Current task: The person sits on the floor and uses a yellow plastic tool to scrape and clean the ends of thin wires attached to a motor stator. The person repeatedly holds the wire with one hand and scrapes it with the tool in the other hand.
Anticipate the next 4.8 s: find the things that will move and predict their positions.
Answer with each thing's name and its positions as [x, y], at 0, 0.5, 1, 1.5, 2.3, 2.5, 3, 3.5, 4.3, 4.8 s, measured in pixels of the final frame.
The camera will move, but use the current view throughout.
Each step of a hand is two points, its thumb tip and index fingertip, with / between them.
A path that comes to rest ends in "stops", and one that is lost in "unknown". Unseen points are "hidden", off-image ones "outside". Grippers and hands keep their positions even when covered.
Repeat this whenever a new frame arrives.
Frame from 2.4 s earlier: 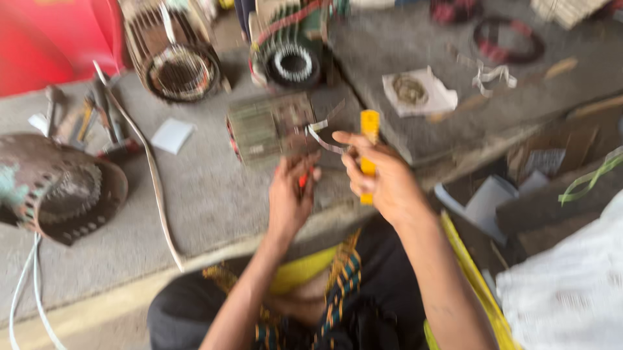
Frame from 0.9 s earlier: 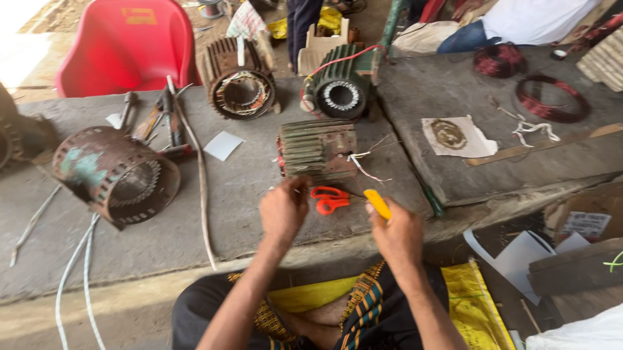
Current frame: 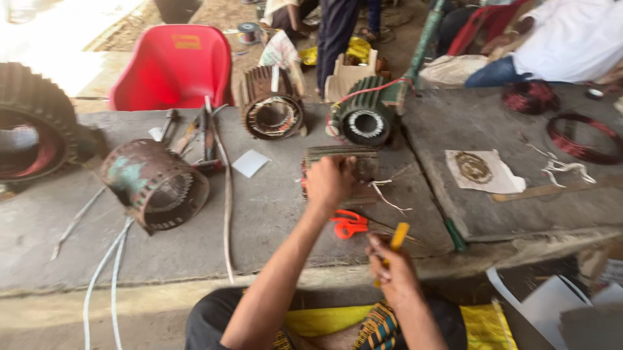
yellow plastic scraper tool: [392, 251] [379, 253] [393, 245] [372, 192] [373, 183] [370, 193] [364, 187] [363, 213] [371, 214] [393, 223]
left hand: [353, 160]/[342, 166] [358, 178]/[344, 190] [360, 216]/[363, 220] [359, 235]/[363, 232] [357, 239]/[364, 238] [363, 238]/[370, 239] [361, 236]/[367, 235] [360, 237]/[363, 235] [341, 241]/[345, 238] [354, 248]/[359, 244]
right hand: [377, 240]/[370, 238] [359, 243]/[353, 240] [383, 244]/[387, 243] [379, 194]/[378, 188] [378, 190]/[374, 187] [380, 199]/[381, 192] [383, 191]/[375, 184] [380, 208]/[370, 208] [382, 212]/[377, 206] [390, 226]/[391, 222]

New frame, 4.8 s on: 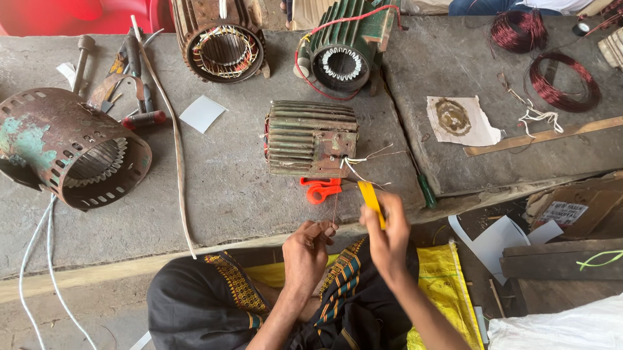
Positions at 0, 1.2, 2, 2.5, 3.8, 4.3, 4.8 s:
yellow plastic scraper tool: [373, 205] hidden [327, 220] hidden [367, 206] [413, 179] [474, 142]
thin stator lead wire: [338, 194] [338, 199] [337, 193] [334, 198] [336, 195] [337, 191] [325, 195]
left hand: [327, 230]/[333, 225] [337, 232]/[340, 230] [330, 230]/[333, 228] [330, 234]/[332, 231] [332, 230]/[336, 228] [332, 228]/[334, 229] [330, 209]/[331, 209]
right hand: [370, 209]/[371, 203] [360, 188]/[351, 180] [347, 215]/[338, 208] [352, 193]/[343, 184] [376, 214]/[384, 188] [361, 191]/[357, 187] [359, 216]/[351, 206]

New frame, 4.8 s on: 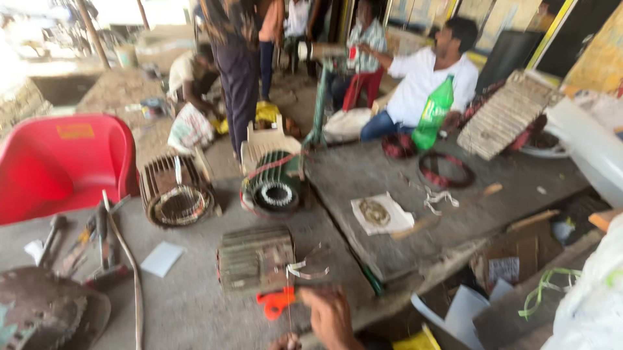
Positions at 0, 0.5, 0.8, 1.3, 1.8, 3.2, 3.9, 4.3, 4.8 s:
yellow plastic scraper tool: [365, 226] [393, 186] [320, 312] [291, 279] hidden [287, 280] stops
left hand: [296, 314]/[298, 315] [287, 339]/[288, 334] [289, 330]/[290, 325] [292, 338]/[297, 335] [290, 336]/[293, 332] [289, 339]/[293, 337] [289, 336]/[293, 334] stops
right hand: [316, 310]/[307, 303] [390, 193]/[388, 182] [331, 307]/[319, 312] [307, 282]/[298, 273] [305, 296]/[293, 291] [305, 281]/[294, 275] [309, 287]/[296, 277] [309, 284]/[296, 277] [310, 281]/[300, 273]

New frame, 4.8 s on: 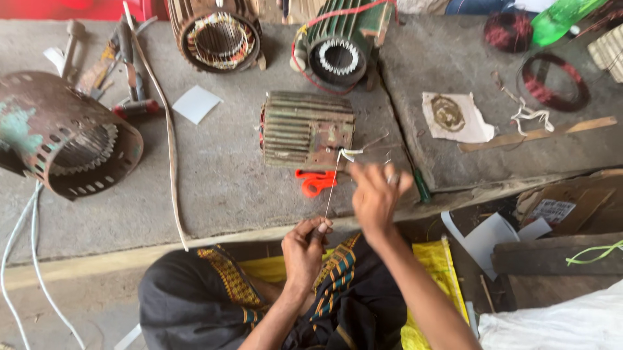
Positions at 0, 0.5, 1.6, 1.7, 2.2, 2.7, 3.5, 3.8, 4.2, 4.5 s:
yellow plastic scraper tool: [341, 170] [333, 205] [329, 214] [329, 215] [337, 189] [345, 165] [342, 211] [341, 231] [343, 250] [352, 245]
right hand: [363, 177]/[353, 166] [350, 215]/[339, 203] [359, 199]/[355, 184] [346, 223]/[336, 209] [355, 177]/[353, 166] [363, 181]/[355, 167] [359, 188]/[352, 180] [363, 228]/[356, 225] [335, 232]/[331, 238] [338, 230]/[333, 229]

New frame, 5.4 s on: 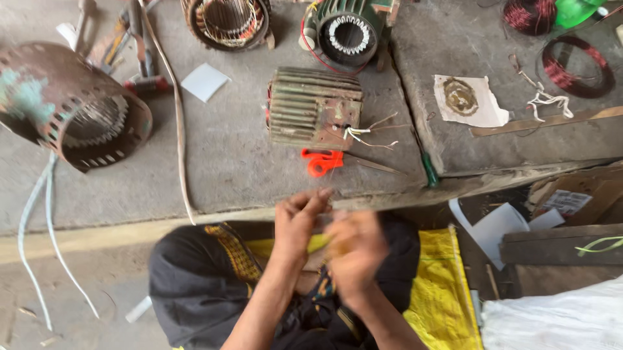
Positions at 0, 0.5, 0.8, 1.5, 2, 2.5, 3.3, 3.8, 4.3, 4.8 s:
yellow plastic scraper tool: [341, 245] [347, 181] [344, 204] [332, 205] [348, 205] [359, 199] [334, 141] [339, 141] [332, 147] [334, 154]
left hand: [327, 197]/[333, 196] [319, 203]/[326, 201] [322, 212]/[319, 203] [329, 223]/[334, 213] [317, 218]/[314, 205] [326, 215]/[332, 208] [319, 207]/[318, 206] [316, 202]/[319, 198] [315, 206]/[319, 205] [319, 209]/[324, 209]
right hand: [334, 227]/[331, 224] [333, 172]/[322, 173] [330, 199]/[328, 197] [326, 210]/[328, 202] [327, 203]/[323, 201] [335, 200]/[334, 196] [351, 149]/[343, 135] [348, 146]/[343, 135] [347, 163]/[341, 160] [351, 172]/[340, 164]

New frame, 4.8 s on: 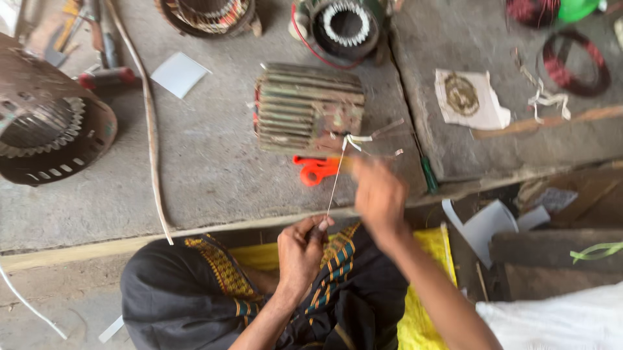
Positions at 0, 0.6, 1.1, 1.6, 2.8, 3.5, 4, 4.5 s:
yellow plastic scraper tool: [343, 162] [350, 149] [386, 243] hidden [326, 284] [370, 176] outside outside
thin stator lead wire: [336, 179] [335, 174] [336, 180] [332, 175] [343, 181] [356, 191] [318, 181] [330, 181]
left hand: [324, 223]/[330, 223] [324, 223]/[327, 222] [318, 231]/[329, 209] [328, 216]/[330, 209] [340, 218]/[349, 225] [344, 231]/[349, 242] [314, 212]/[320, 210] unknown
right hand: [362, 184]/[350, 174] [355, 178]/[349, 172] [385, 224]/[383, 213] [341, 237]/[340, 236] [352, 276]/[348, 278] [384, 187]/[382, 178] outside outside

